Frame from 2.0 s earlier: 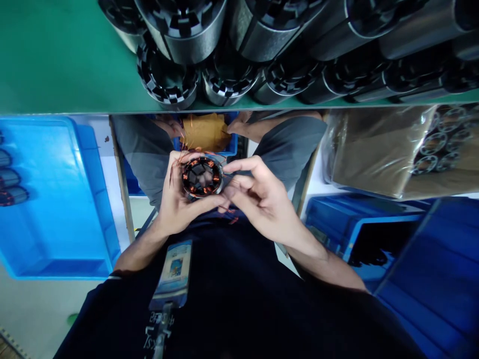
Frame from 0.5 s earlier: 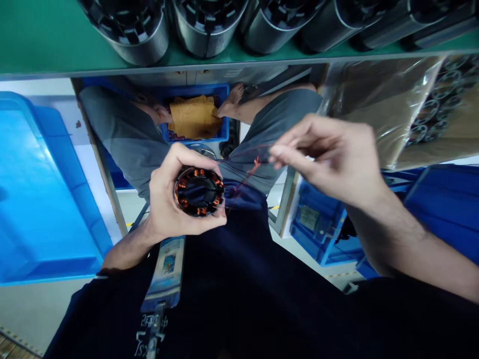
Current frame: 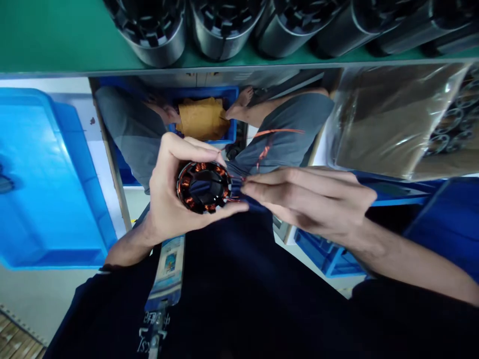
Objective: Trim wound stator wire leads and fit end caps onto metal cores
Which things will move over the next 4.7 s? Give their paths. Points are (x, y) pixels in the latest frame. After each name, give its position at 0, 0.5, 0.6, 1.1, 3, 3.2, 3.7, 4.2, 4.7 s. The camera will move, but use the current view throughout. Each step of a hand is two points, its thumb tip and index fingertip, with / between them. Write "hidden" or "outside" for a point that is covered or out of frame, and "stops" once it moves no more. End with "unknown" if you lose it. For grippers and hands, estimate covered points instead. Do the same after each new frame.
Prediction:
copper-wound stator: (204, 186) (208, 189) (213, 193) (214, 191) (234, 200) (240, 201) (226, 213) (214, 229) (124, 197)
left hand: (252, 213)/(225, 163) (242, 198)/(222, 171) (248, 200)/(232, 175) (224, 191)/(225, 177) (259, 229)/(252, 193) (244, 206)/(264, 213) (238, 222)/(242, 204) (224, 234)/(229, 212) (112, 192)/(133, 184)
right hand: (242, 191)/(238, 194) (265, 194)/(236, 166) (245, 194)/(218, 160) (242, 177)/(226, 156) (305, 219)/(293, 190) (278, 223)/(268, 221) (265, 227)/(280, 220) (243, 243)/(284, 239) (44, 135)/(14, 100)

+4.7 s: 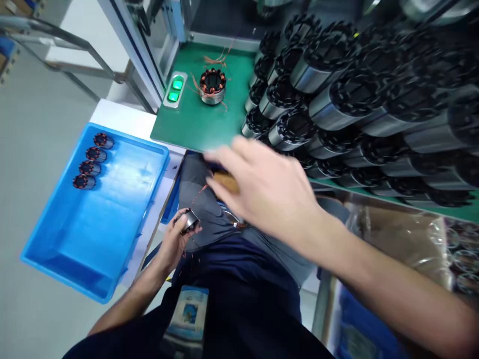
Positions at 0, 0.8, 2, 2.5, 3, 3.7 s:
copper-wound stator: (189, 220) (161, 162) (215, 116) stops
copper-wound stator: (213, 87) (224, 284) (307, 216) hidden hidden (286, 216)
left hand: (187, 213)/(191, 213) (180, 165)/(159, 147) (302, 269)/(291, 209) unknown
right hand: (216, 175)/(213, 160) (221, 312)/(238, 298) (300, 252)/(298, 230) (357, 281)/(337, 283) unknown

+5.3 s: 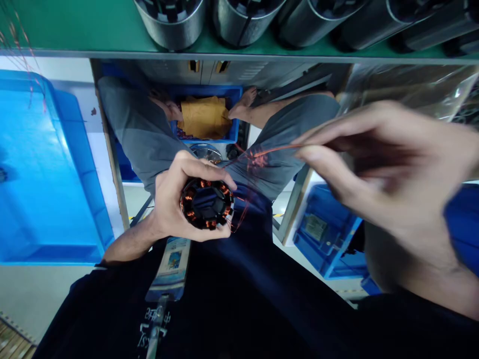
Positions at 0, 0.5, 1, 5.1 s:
copper-wound stator: (207, 203) (212, 197) (219, 200) (229, 173)
left hand: (241, 230)/(220, 175) (255, 223)/(226, 171) (257, 231)/(241, 173) (253, 191)/(255, 155)
right hand: (282, 174)/(288, 161) (250, 200)/(259, 186) (267, 235)/(277, 210) (263, 173)/(242, 135)

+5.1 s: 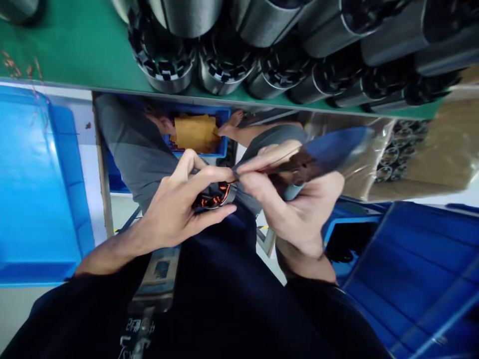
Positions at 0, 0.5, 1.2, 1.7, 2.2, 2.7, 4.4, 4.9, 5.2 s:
copper-wound stator: (212, 192) (199, 177) (181, 162) (192, 173) (187, 156) (172, 154) (197, 180) stops
blue-handled wire cutters: (311, 168) (266, 165) (230, 193) (232, 197) (208, 162) (195, 137) (234, 191) (232, 195) (230, 195)
left hand: (232, 208)/(233, 178) (196, 186)/(191, 173) (194, 175)/(177, 162) (206, 188)/(183, 174) (196, 161)/(182, 155) (183, 154)/(171, 150) (189, 183)/(203, 162) (198, 193)/(198, 161) (202, 195)/(202, 163)
right hand: (238, 195)/(224, 160) (213, 175)/(211, 177) (223, 197)/(215, 192) (224, 199)/(216, 195) (205, 161)/(209, 177) (182, 140)/(188, 153) (227, 192)/(208, 170) (226, 193)/(207, 169) (222, 194)/(206, 174)

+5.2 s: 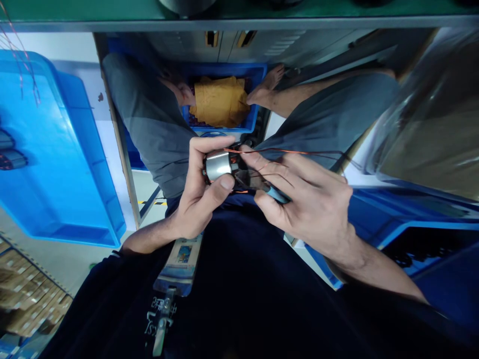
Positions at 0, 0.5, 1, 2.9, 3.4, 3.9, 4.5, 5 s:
copper-wound stator: hidden hidden hidden outside outside outside (187, 186) (203, 155)
copper-wound stator: (225, 168) (219, 163) (224, 164) (11, 190) (18, 186) (16, 178) stops
blue-handled wire cutters: (268, 187) (263, 182) (264, 178) hidden hidden (187, 182) (284, 176) (298, 153)
left hand: (231, 188)/(232, 143) (226, 174)/(225, 143) (216, 149)/(216, 142) (25, 182)/(6, 181) (24, 184)/outside unknown
right hand: (255, 184)/(236, 157) (254, 179)/(227, 158) (254, 174)/(234, 141) unknown

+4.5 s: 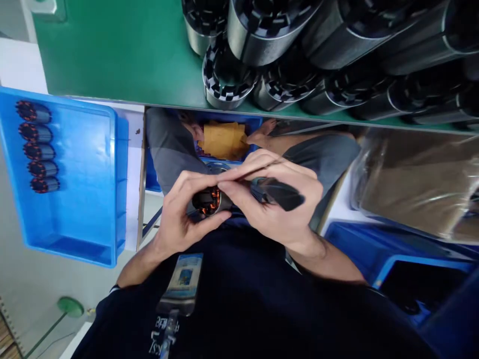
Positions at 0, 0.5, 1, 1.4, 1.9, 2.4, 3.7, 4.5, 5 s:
copper-wound stator: (207, 200) (221, 179) (217, 178) (214, 178) (206, 154) (216, 169) (217, 183) (221, 184) (218, 179)
blue-handled wire cutters: (278, 192) (287, 181) (250, 204) (251, 206) (223, 161) (243, 165) (258, 198) (254, 196) (239, 183)
left hand: (233, 220)/(222, 178) (218, 192)/(211, 186) unknown
right hand: (224, 181)/(226, 190) (233, 185)/(239, 189) (245, 209)/(228, 195) (245, 208)/(230, 205) (218, 158)/(219, 172) (220, 180)/(222, 178) (248, 196)/(230, 176) (252, 199)/(236, 171) (233, 183)/(222, 170)

